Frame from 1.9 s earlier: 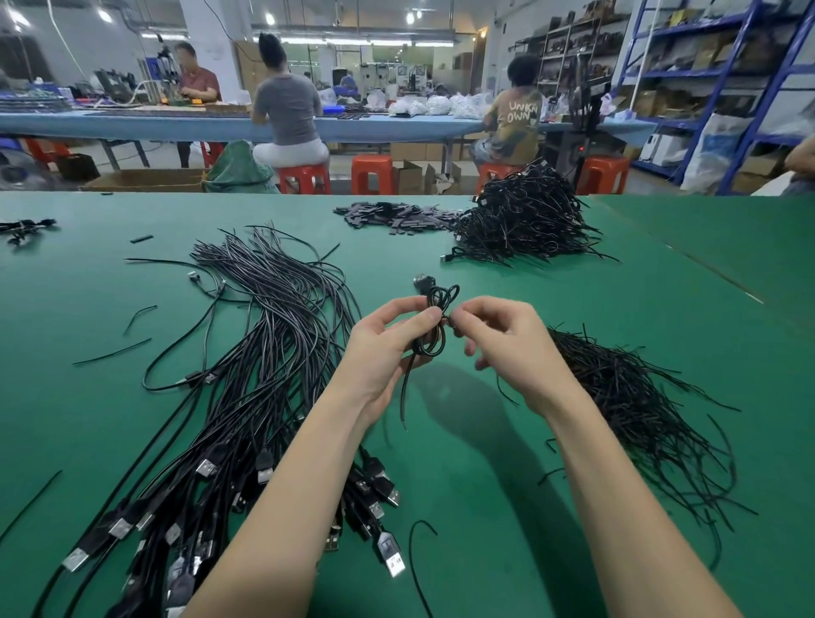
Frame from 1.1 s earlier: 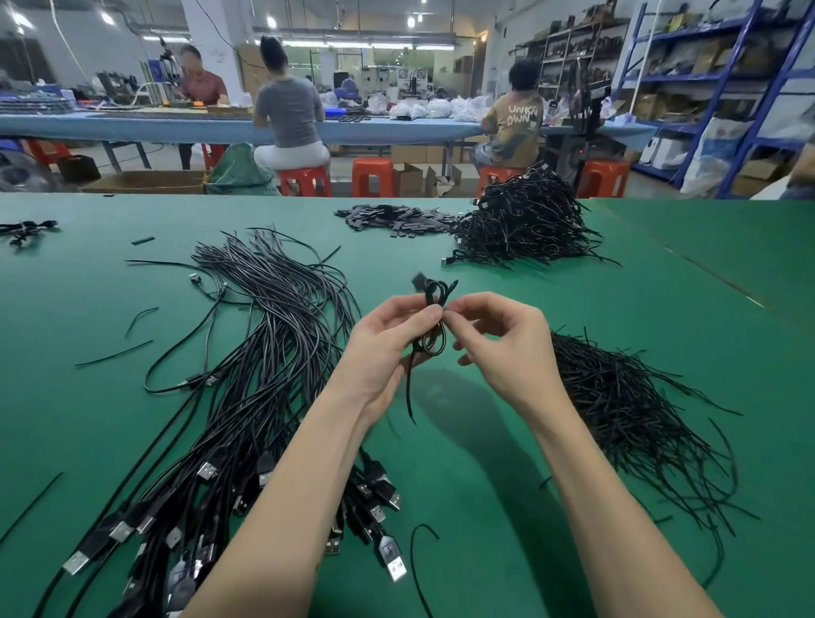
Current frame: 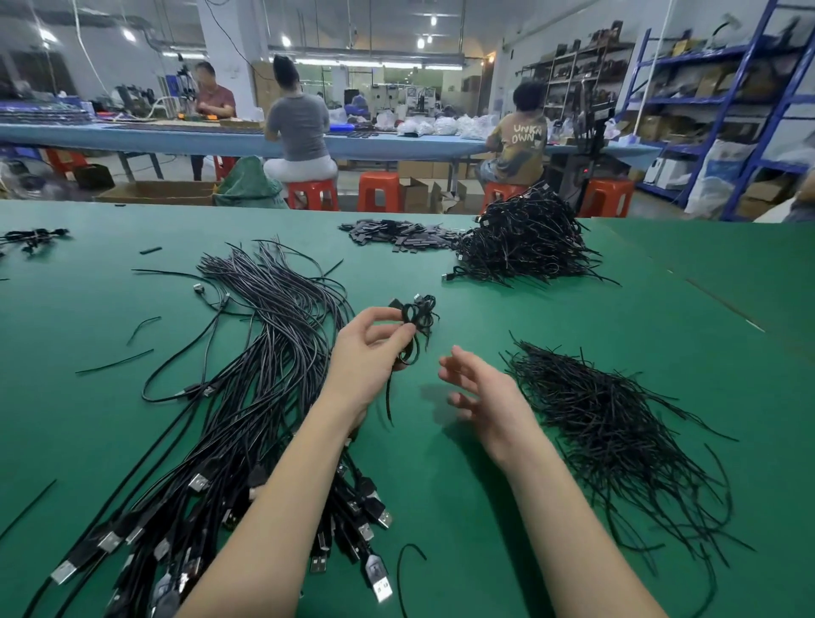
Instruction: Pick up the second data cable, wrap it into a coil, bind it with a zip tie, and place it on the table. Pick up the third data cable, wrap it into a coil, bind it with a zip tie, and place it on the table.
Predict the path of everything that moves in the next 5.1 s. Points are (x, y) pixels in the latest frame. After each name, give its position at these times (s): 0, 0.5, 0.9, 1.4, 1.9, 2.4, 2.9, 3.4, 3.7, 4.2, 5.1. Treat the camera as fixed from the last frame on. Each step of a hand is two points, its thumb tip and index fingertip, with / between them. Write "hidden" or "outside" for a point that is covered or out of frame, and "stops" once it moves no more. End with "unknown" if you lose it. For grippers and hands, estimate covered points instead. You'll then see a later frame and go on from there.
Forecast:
black USB data cable: (411, 327) (434, 305) (425, 312) stops
black USB data cable: hidden hidden hidden (354, 356) (365, 354) (379, 349) (432, 334) (434, 362) (481, 392) (489, 387) (443, 368)
left hand: (414, 328)/(407, 318) (434, 314)/(424, 308) (426, 343)/(423, 344) (371, 389)/(359, 379) (374, 356)/(375, 357) (384, 323)/(407, 318) (446, 335)/(446, 334) (413, 292)/(445, 297) (390, 296)/(402, 288) (459, 342)/(491, 375) (451, 345)/(479, 377)
right hand: (444, 356)/(436, 369) (430, 373)/(425, 397) (429, 372)/(425, 397) (428, 382)/(425, 396) (427, 384)/(424, 397) (427, 384)/(424, 397) (452, 367)/(438, 361) (438, 378)/(420, 398) (486, 396)/(451, 398) (490, 329)/(484, 323) (468, 333)/(487, 302)

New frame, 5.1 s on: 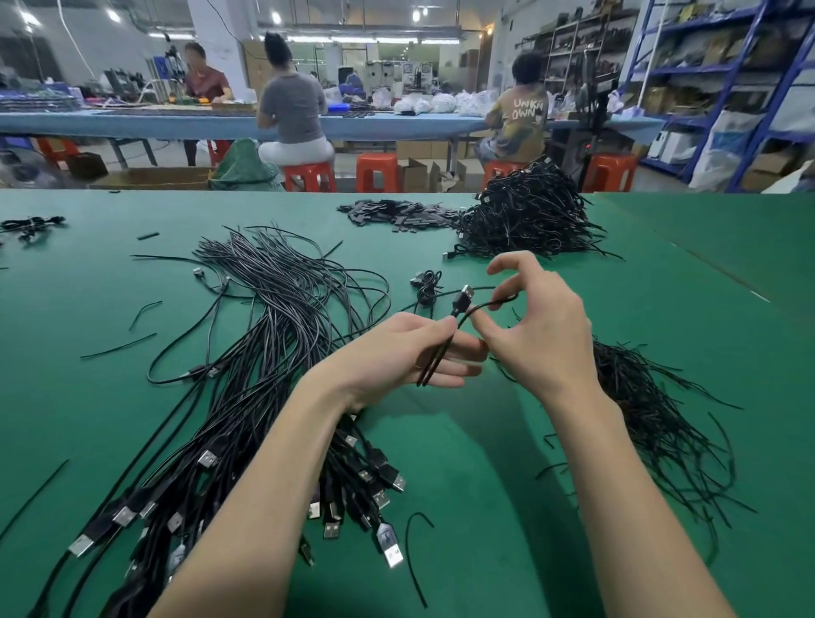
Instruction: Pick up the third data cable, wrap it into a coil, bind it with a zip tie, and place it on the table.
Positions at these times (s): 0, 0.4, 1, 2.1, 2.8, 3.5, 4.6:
black USB data cable: (446, 342) (413, 319) (427, 362) (406, 313) (438, 336) (444, 330) (463, 341)
left hand: (454, 319)/(482, 349) (401, 282)/(438, 291) (445, 325)/(476, 359) (387, 277)/(407, 301) (430, 295)/(422, 326) (430, 293)/(433, 317) (457, 330)/(456, 337)
right hand: (471, 306)/(489, 274) (441, 334)/(452, 334) (461, 358)/(475, 344) (413, 324)/(429, 347) (443, 312)/(445, 312) (450, 308)/(449, 318) (462, 309)/(472, 333)

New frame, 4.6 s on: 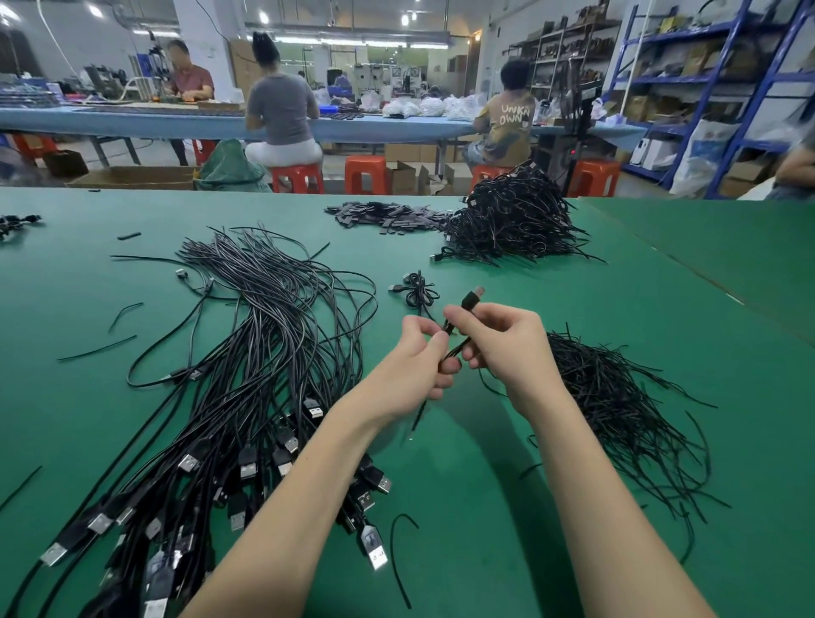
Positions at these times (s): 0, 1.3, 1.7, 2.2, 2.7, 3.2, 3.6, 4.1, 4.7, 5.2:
black USB data cable: (448, 343) (420, 336) (416, 334) (427, 338) (465, 389) (409, 351) (414, 355) (419, 349) (434, 311) (425, 315)
black twist tie: (456, 349) (405, 326) (400, 333) (436, 344) (460, 367) (429, 333) (426, 339) (426, 336) (442, 325) (434, 324)
left hand: (442, 331)/(442, 339) (415, 340)/(415, 352) (401, 329)/(399, 347) (420, 326)/(410, 345) (464, 384)/(446, 392) (432, 346)/(421, 346) (428, 350)/(424, 351) (431, 349)/(426, 348) (439, 327)/(437, 300) (426, 328)/(432, 306)
right hand: (447, 311)/(457, 335) (426, 342)/(425, 350) (422, 350)/(420, 354) (440, 350)/(450, 333) (465, 366)/(464, 354) (436, 341)/(441, 334) (426, 336)/(429, 339) (426, 334)/(431, 337) (440, 321)/(433, 331) (428, 326)/(432, 335)

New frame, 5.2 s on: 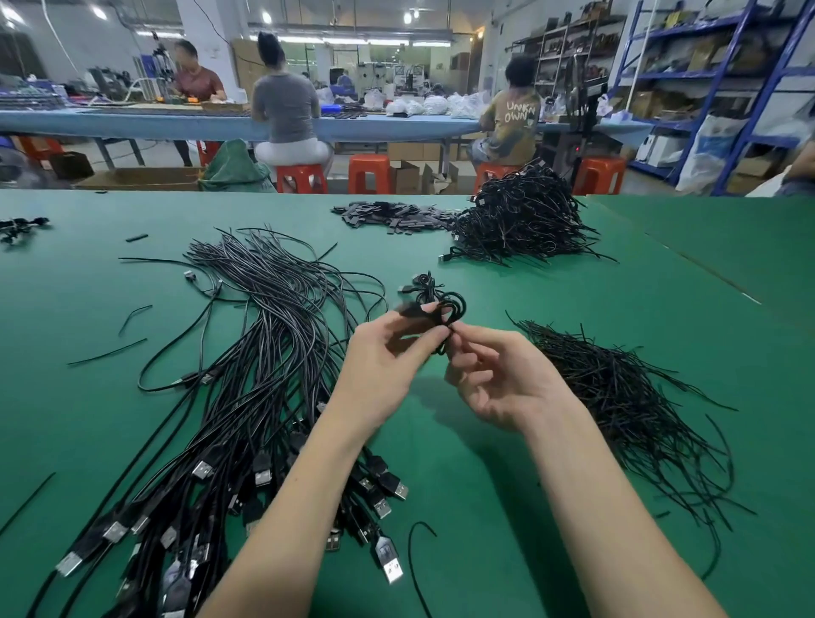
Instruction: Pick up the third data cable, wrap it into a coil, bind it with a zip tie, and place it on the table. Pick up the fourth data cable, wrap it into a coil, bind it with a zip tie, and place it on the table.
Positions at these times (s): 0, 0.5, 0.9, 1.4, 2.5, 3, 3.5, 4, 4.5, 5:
black USB data cable: (441, 319) (430, 330) (434, 318) (418, 325) (425, 323) (416, 332) (422, 332) (423, 286) (443, 293) (443, 293)
black twist tie: (450, 327) (445, 325) (447, 314) (439, 324) (439, 324) (432, 331) (433, 335) hidden hidden hidden
left hand: (442, 331)/(448, 309) (433, 324)/(420, 313) (435, 321)/(429, 304) (421, 318)/(417, 311) (427, 319)/(424, 305) (417, 323)/(418, 318) (426, 331)/(421, 311) (424, 285)/(414, 285) (451, 320)/(445, 322) (383, 359)/(370, 340)
right hand: (444, 330)/(448, 338) (437, 337)/(438, 321) (448, 308)/(451, 321) (434, 334)/(439, 321) (438, 326)/(444, 331) (435, 336)/(434, 330) (432, 346)/(427, 348) (443, 358)/(439, 378) (444, 366)/(444, 385) (442, 373)/(439, 386)

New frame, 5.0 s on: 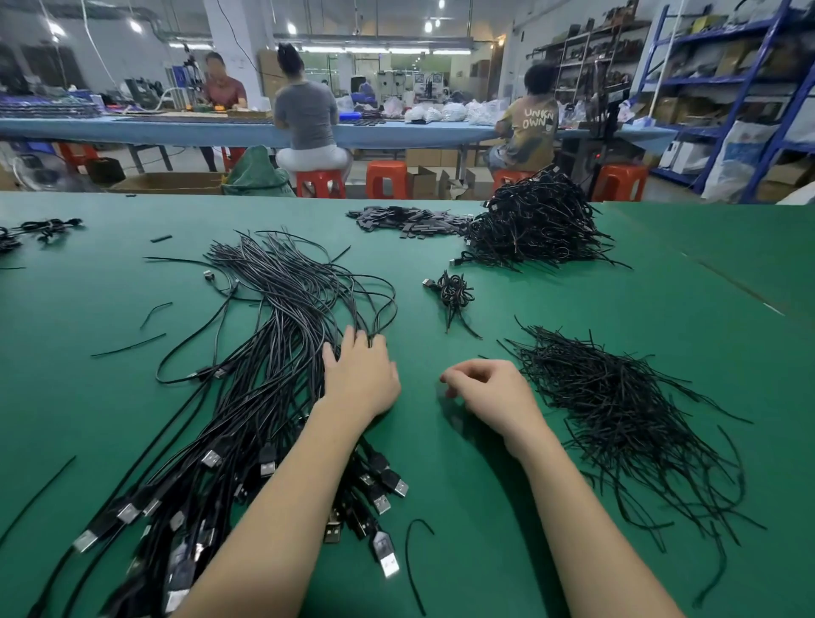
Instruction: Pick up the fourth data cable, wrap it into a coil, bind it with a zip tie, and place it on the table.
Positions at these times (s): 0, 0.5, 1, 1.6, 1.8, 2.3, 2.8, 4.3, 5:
black USB data cable: (357, 329) (423, 312) (443, 322) (467, 332) (475, 344) (469, 350) (455, 356) (458, 358) (421, 367)
left hand: (390, 358)/(378, 339) (434, 328)/(447, 326) (434, 299)/(454, 297) (415, 380)/(388, 376) (405, 419)/(362, 415) (409, 359)/(420, 372) (415, 288)/(459, 312) (442, 315)/(435, 352) (437, 319)/(481, 346)
right hand: (447, 374)/(444, 386) (441, 372)/(439, 374) (426, 345)/(416, 355) (478, 326)/(471, 325) (482, 336)/(475, 328) (483, 349)/(476, 352) (448, 360)/(448, 389) (497, 348)/(480, 343) (476, 382)/(465, 373)

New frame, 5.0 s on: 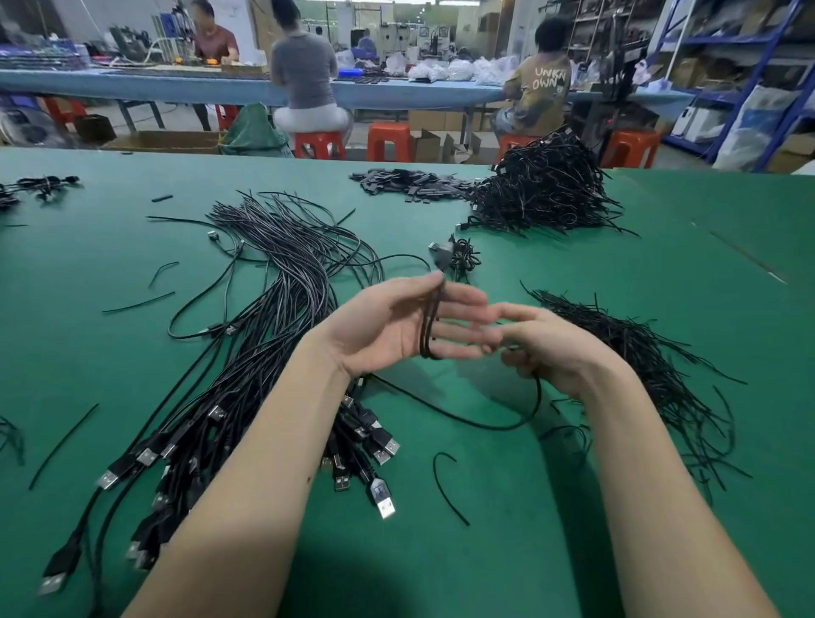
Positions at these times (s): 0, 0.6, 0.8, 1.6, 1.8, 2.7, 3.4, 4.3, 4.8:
black USB data cable: (430, 325) (413, 292) (423, 320) (437, 296) (457, 309) (420, 286) (427, 293) (452, 308) (465, 318)
black twist tie: hidden hidden hidden hidden hidden hidden (496, 322) (483, 314) (477, 329)
left hand: (448, 277)/(491, 304) (410, 240)/(460, 240) (446, 280)/(487, 309) (427, 260)/(422, 279) (449, 268)/(436, 292) (415, 271)/(428, 292) (423, 288)/(425, 305) (441, 301)/(438, 301) (460, 312)/(458, 316)
right hand: (483, 342)/(472, 332) (455, 392)/(451, 376) (479, 330)/(478, 316) (461, 310)/(453, 312) (464, 294)/(463, 299) (429, 321)/(417, 319) (505, 332)/(498, 329) (466, 288)/(468, 292) (465, 296)/(469, 297)

